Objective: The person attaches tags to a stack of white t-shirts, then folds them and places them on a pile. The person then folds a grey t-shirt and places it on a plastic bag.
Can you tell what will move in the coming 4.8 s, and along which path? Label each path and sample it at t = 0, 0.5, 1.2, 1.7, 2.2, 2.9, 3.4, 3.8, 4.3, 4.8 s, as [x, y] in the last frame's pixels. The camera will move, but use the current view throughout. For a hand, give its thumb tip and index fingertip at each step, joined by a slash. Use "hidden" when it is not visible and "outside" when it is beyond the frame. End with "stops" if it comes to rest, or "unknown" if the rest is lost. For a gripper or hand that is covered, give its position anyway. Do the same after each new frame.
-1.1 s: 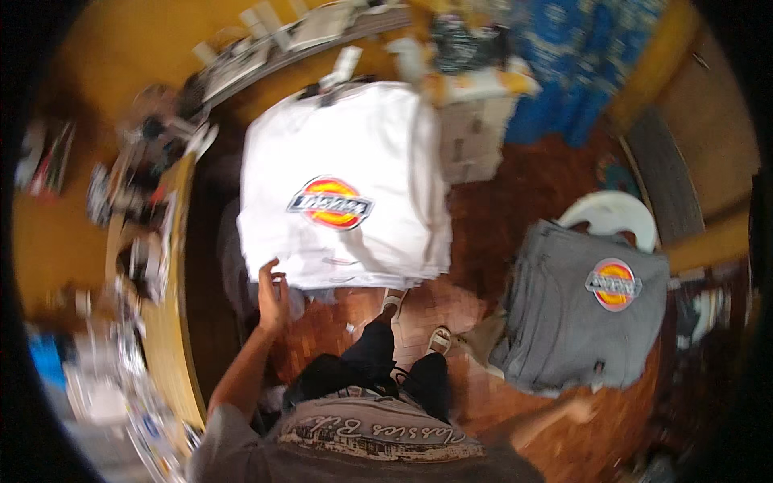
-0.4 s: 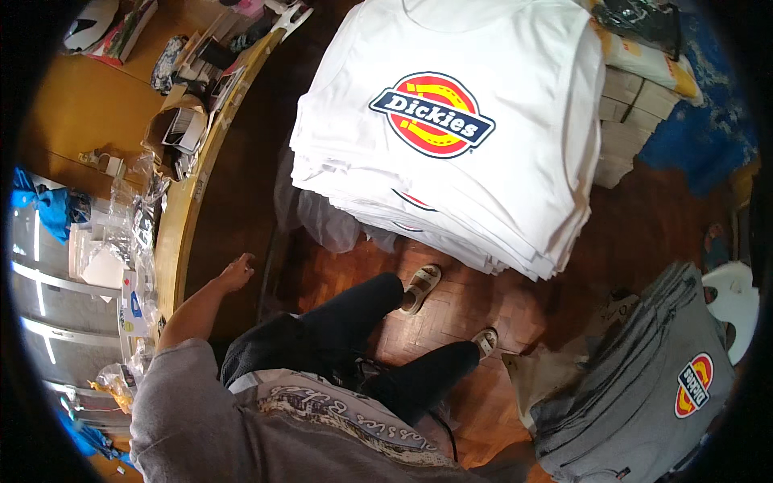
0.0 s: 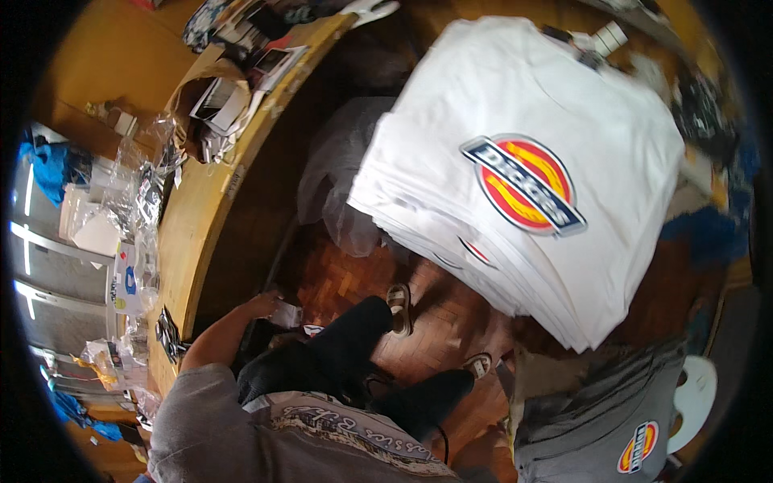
large translucent plastic bag: [338, 169] [361, 153] [351, 128] [354, 161] [358, 157] [358, 151] [356, 140] [413, 161] stops
left hand: [279, 314]/[283, 305] [312, 303]/[318, 292] [372, 246]/[371, 240] [321, 214]/[325, 215] [359, 222]/[358, 216] [351, 161]/[340, 149] [338, 170]/[339, 165] [379, 222]/[378, 209] [649, 360]/[651, 315] [651, 411]/[667, 368]
right hand: [502, 408]/[509, 406] [343, 227]/[340, 220] [397, 130]/[388, 126] [375, 160]/[385, 163] [387, 74]/[406, 71] [380, 199]/[379, 183] [345, 160]/[346, 157] [495, 438]/[506, 429] outside/[525, 482] outside/[558, 482]

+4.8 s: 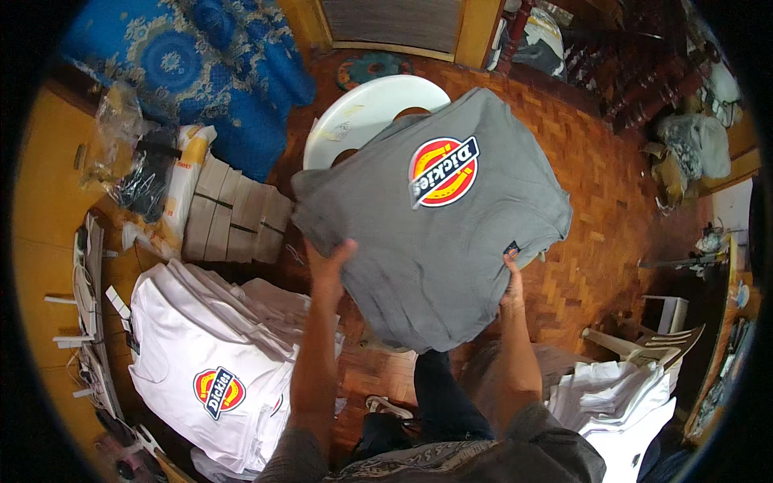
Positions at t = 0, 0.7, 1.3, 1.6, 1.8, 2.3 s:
stack of grey Dickies shirts: [435, 217] [454, 240] [453, 235] [459, 226] [425, 215] [425, 215]
bunch of grey Dickies shirts: hidden hidden hidden hidden [513, 236] [530, 299]
left hand: [353, 247]/[320, 223] [376, 247]/[356, 233] [433, 185]/[410, 162] [461, 178]/[441, 156] [506, 227]/[499, 198] [544, 355]/[556, 334]
right hand: [509, 257]/[497, 252] [537, 278]/[518, 278] [524, 264]/[535, 255] [510, 259]/[528, 240] [520, 229]/[544, 209] [573, 324]/[587, 312]

